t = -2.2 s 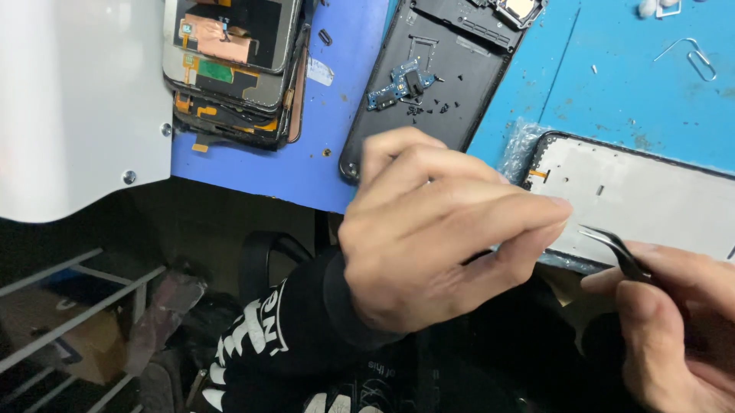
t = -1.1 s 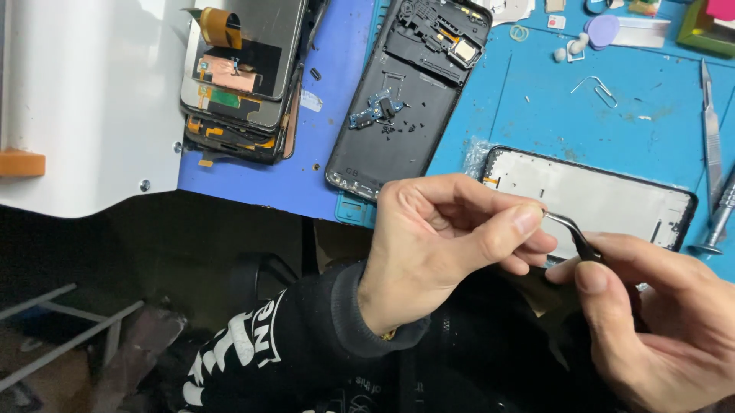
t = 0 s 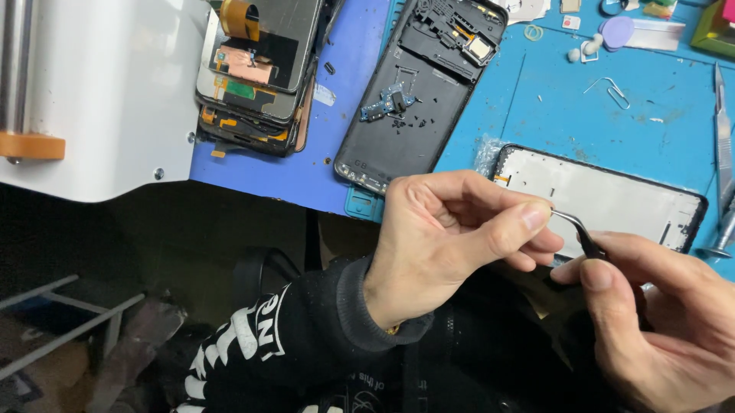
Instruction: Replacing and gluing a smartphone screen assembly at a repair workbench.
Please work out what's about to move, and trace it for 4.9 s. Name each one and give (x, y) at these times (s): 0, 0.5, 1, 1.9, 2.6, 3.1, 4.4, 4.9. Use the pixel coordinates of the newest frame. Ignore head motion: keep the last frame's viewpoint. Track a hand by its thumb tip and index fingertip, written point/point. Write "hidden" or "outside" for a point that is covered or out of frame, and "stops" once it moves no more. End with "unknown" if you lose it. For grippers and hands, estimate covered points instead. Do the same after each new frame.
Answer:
black curved tweezers: (593, 250) (600, 248) (603, 250) (603, 245) (602, 239) (604, 238) (548, 215) (545, 216)
left hand: (533, 212)/(539, 223) (528, 208)/(537, 217) (540, 224)/(543, 215) (528, 229)/(532, 231) (532, 225)/(533, 229) (529, 220)/(533, 221) (437, 221)/(475, 189) (436, 226)/(474, 192)
right hand: (599, 260)/(611, 235) (606, 260)/(618, 232) (609, 265)/(621, 234) (617, 253)/(627, 242) (617, 248)/(623, 243) (616, 250)/(622, 242) (574, 237)/(568, 216) (569, 237)/(563, 218)

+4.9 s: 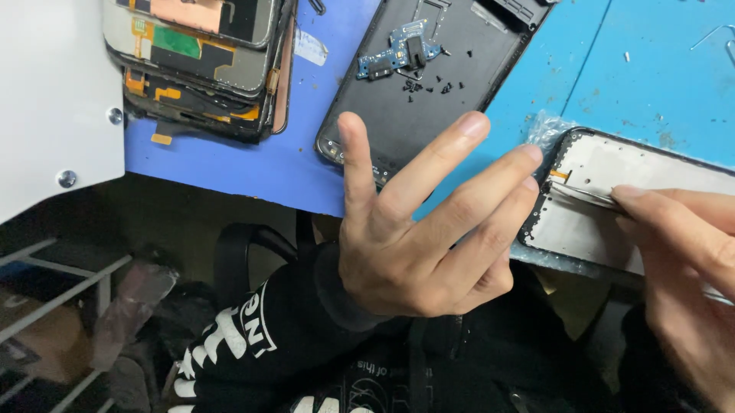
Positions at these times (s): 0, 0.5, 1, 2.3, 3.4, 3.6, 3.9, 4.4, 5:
left hand: (470, 223)/(526, 179) (473, 229)/(525, 185) (477, 232)/(525, 185) (490, 229)/(527, 188) (492, 226)/(530, 191) (492, 227)/(530, 190) (494, 228)/(530, 191) (500, 221)/(530, 193) (511, 221)/(538, 198)
right hand: (632, 231)/(632, 208) (634, 229)/(631, 208) (635, 230)/(636, 207) (634, 231)/(633, 206) (632, 244)/(631, 203) (636, 236)/(635, 208) (645, 235)/(641, 209) (641, 237)/(634, 204) (642, 246)/(636, 207)

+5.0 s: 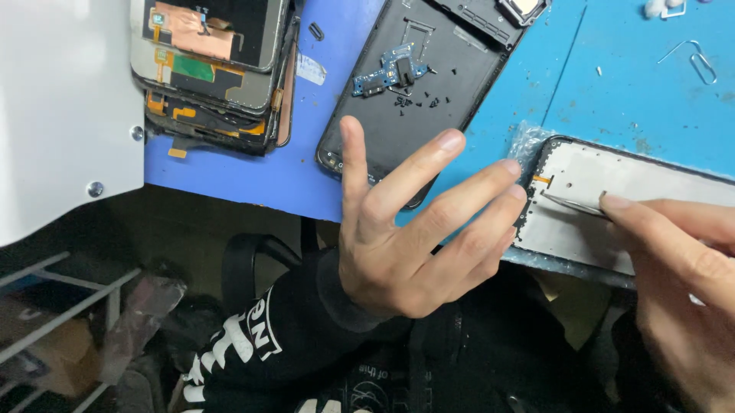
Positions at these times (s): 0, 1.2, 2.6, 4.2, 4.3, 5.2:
black curved tweezers: (593, 210) (728, 287) outside outside stops
left hand: (494, 217)/(516, 194) (403, 83)/(428, 67) (417, 144)/(455, 123) outside outside outside
right hand: (625, 241)/(616, 203) (676, 274)/(696, 241) outside unknown

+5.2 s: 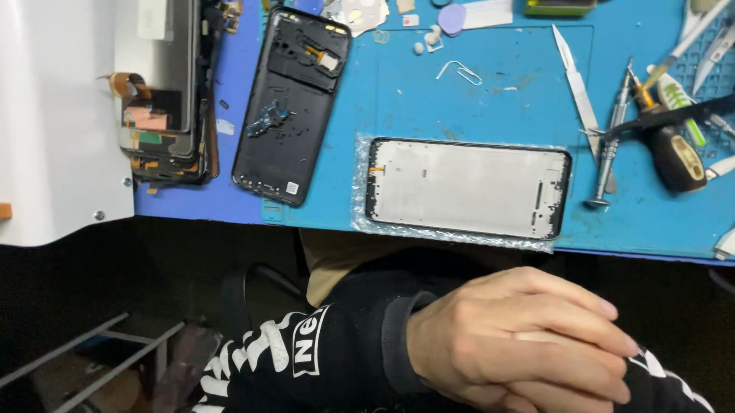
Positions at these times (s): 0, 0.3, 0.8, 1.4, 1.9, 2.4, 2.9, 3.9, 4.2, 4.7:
left hand: (591, 404)/(614, 387) (518, 398)/(561, 388) (487, 326)/(504, 340) (386, 323)/(324, 304) (361, 193)/(347, 178) (357, 181)/(344, 168) (357, 178)/(345, 164) (357, 178)/(338, 167) (359, 178)/(335, 167) (363, 181)/(331, 172)
right hand: (560, 344)/(590, 329) (565, 359)/(606, 322) (466, 318)/(491, 298) (620, 349)/(617, 317) outside outside outside outside outside outside

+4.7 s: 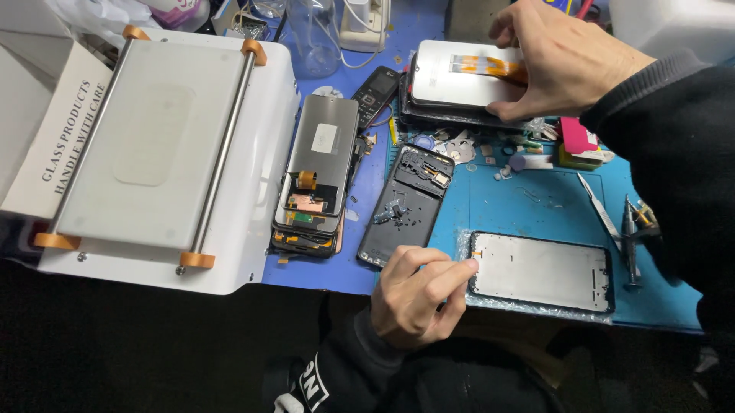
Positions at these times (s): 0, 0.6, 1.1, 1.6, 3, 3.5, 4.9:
replacement screen with long orange flex cable: (480, 76) (564, 104) (620, 295) (537, 259) (533, 267) (536, 265) (516, 264)
left hand: (462, 274)/(471, 263) (452, 275)/(469, 270) (677, 412)/(632, 247) (587, 271)/(575, 224) (639, 322)/(608, 254) (628, 309)/(598, 234) (595, 284)/(572, 234)
right hand: (500, 109)/(508, 26) (576, 160)/(644, 42) (631, 364)/outside outside (627, 278)/(640, 246) (606, 311)/(644, 258) (598, 277)/(621, 231)

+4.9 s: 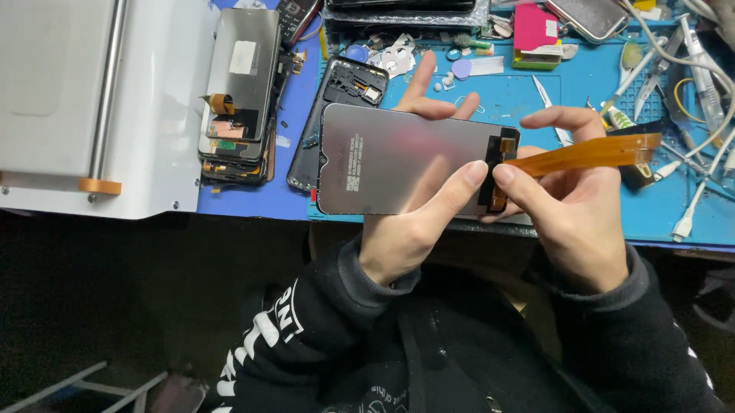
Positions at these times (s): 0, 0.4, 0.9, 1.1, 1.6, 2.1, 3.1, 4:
replacement screen with long orange flex cable: (416, 162) (407, 155) (506, 187) (680, 175) (683, 218) (661, 203) (653, 185) (656, 171)
black phone frame with silver plate: (532, 197) (532, 197) (532, 197) (532, 197) (532, 197) (469, 188) (497, 168) (445, 129)
left hand: (473, 168)/(448, 115) (466, 179)/(478, 130) (512, 262)/(545, 188) (448, 245)/(433, 115) (415, 234)/(396, 119) (409, 223)/(397, 120) (501, 260)/(479, 131) (441, 200)/(437, 89)
right hand: (504, 169)/(535, 118) (527, 236)/(528, 176) (617, 220)/(512, 206) (732, 239)/(607, 217) (661, 239)/(633, 206) (631, 212)/(598, 196) (642, 181)/(577, 185) (611, 224)/(633, 135)

